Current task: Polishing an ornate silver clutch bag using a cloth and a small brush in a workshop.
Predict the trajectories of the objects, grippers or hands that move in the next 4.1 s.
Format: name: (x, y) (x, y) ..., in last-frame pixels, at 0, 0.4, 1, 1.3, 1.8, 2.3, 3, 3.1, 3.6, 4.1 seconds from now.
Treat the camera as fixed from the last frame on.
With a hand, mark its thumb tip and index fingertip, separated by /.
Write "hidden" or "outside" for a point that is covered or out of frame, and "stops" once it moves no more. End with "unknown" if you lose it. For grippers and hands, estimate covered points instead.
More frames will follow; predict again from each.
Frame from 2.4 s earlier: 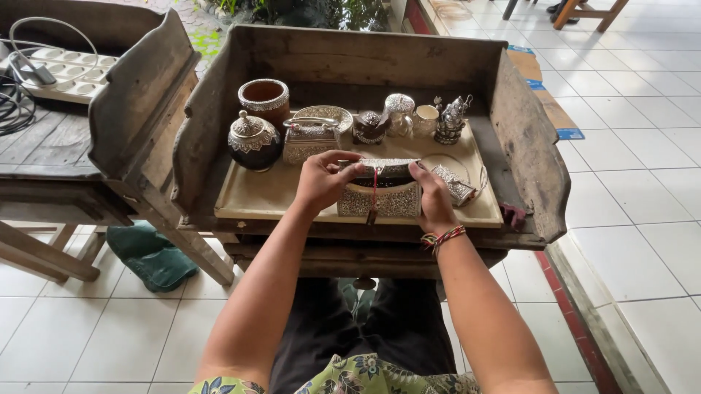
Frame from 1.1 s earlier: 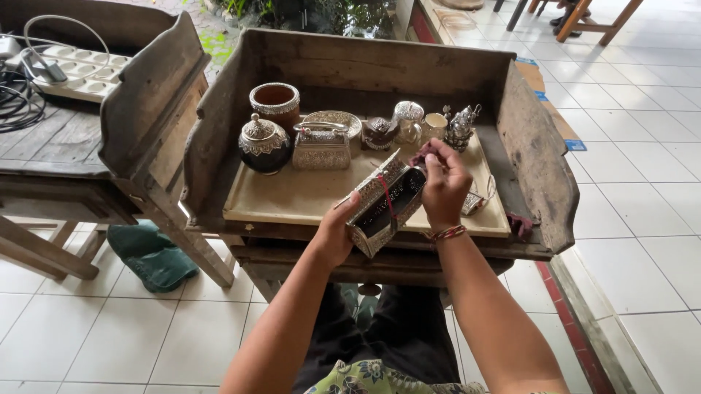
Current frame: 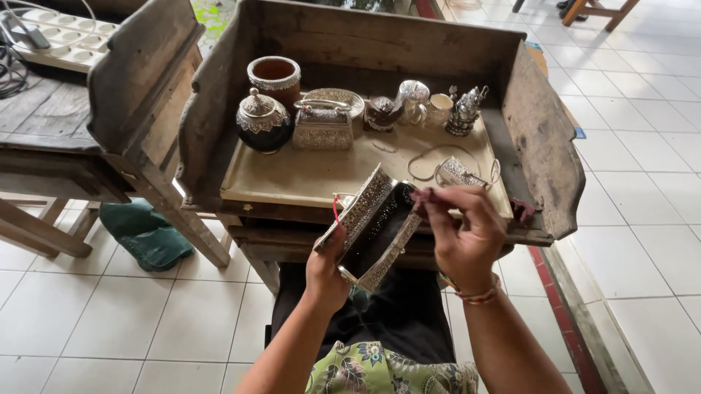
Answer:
ornate silver clutch bag with red string: (372, 230) (371, 231) (373, 235) (373, 232) (376, 230) (373, 192) (376, 158) (376, 155) (382, 155) (385, 149)
small maroon polishing cloth: (422, 198) (411, 209) (393, 242) (382, 283) (403, 242) (393, 195) (408, 158) (397, 164) hidden hidden
left hand: (341, 233)/(349, 239) (347, 238)/(372, 221) (340, 256)/(374, 225) (337, 264)/(374, 234) (345, 260)/(375, 229) (349, 215)/(371, 194) (363, 173)/(370, 157) (364, 168)/(371, 155) (368, 166)/(375, 157) (367, 164)/(375, 162)
right hand: (429, 199)/(438, 195) (413, 219)/(418, 212) (411, 243)/(404, 246) (396, 282)/(391, 280) (413, 243)/(409, 246) (404, 197)/(399, 197) (430, 151)/(414, 154) (409, 159)/(396, 159) (381, 176)/(379, 182) (379, 184)/(389, 181)

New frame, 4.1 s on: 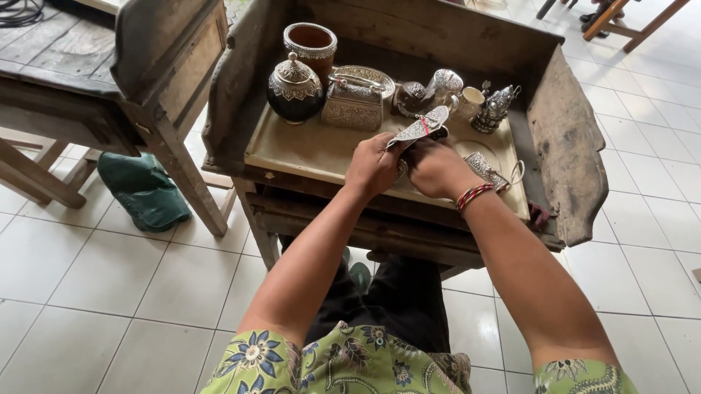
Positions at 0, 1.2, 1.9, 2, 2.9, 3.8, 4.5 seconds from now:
left hand: (399, 145)/(407, 145) (397, 149)/(397, 158) (399, 148)/(399, 155) (399, 147)/(398, 156) (403, 146)/(403, 153) (404, 142)/(399, 157) (400, 144)/(397, 157)

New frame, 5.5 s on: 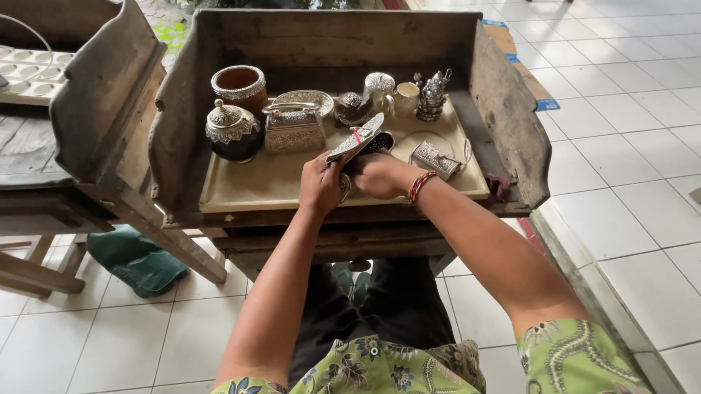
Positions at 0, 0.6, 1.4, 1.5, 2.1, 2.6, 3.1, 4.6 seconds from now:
ornate silver clutch bag with red string: (360, 146) (355, 149) (340, 142) (340, 139) (340, 138) (351, 146) stops
left hand: (342, 157)/(344, 170) (342, 163)/(343, 171) (328, 138)/(331, 125) (327, 135)/(334, 125) (318, 136)/(308, 128) (319, 131)/(323, 136) (316, 131)/(319, 143) (319, 136)/(322, 144)

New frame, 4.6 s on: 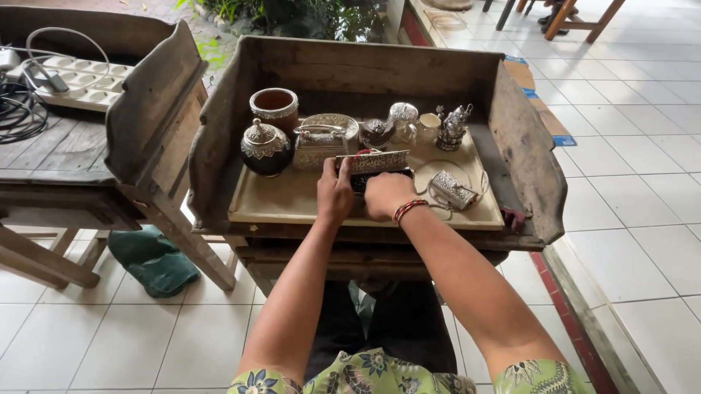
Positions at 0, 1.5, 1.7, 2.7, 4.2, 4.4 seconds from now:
right hand: (371, 199)/(379, 202) (364, 211)/(372, 212) (371, 208)/(380, 209) (369, 209)/(373, 209) (362, 216)/(364, 217) (365, 215)/(369, 214)

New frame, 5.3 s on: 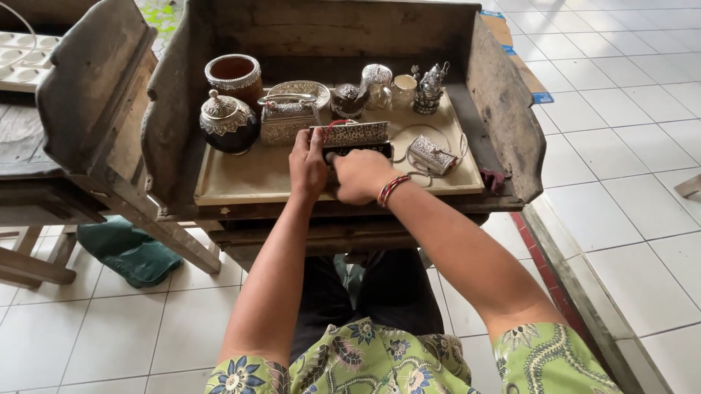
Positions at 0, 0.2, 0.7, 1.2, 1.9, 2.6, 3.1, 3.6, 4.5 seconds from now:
ornate silver clutch bag with red string: (356, 144) (355, 143) (356, 144) (355, 144) (342, 150) (347, 145) (348, 150) (347, 142) (343, 147)
left hand: (317, 130)/(321, 137) (316, 128)/(320, 137) (317, 129)/(321, 138) (317, 130)/(320, 139) (318, 129)/(320, 140) (351, 162)/(317, 123) (326, 138)/(319, 128) (317, 134)/(315, 134) (316, 133)/(316, 134)
right hand: (341, 186)/(343, 176) (340, 185)/(334, 173) (332, 181)/(331, 183) (333, 186)/(335, 175) (353, 157)/(345, 141) (360, 156)/(364, 150) (363, 160)/(364, 157) (339, 173)/(341, 173) (352, 159)/(351, 156)

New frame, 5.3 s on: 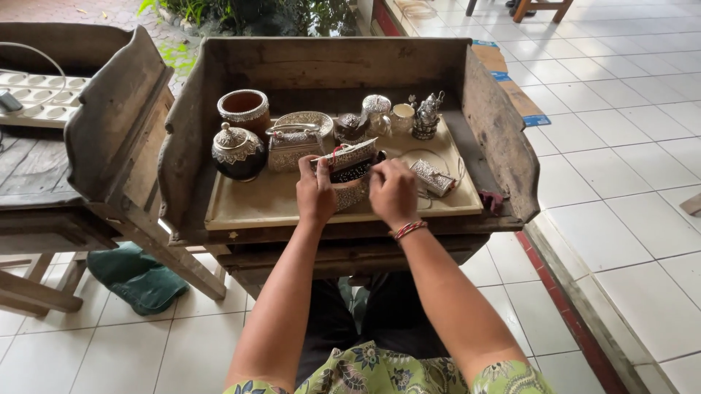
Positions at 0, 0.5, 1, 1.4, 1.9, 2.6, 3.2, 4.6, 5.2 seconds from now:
right hand: (373, 172)/(371, 173) (376, 170)/(377, 170) (362, 181)/(361, 180) (345, 187)/(344, 187) (379, 167)/(379, 167) (374, 175)/(373, 175) (381, 167)/(381, 168) (380, 172)/(379, 170) (379, 174)/(377, 173)

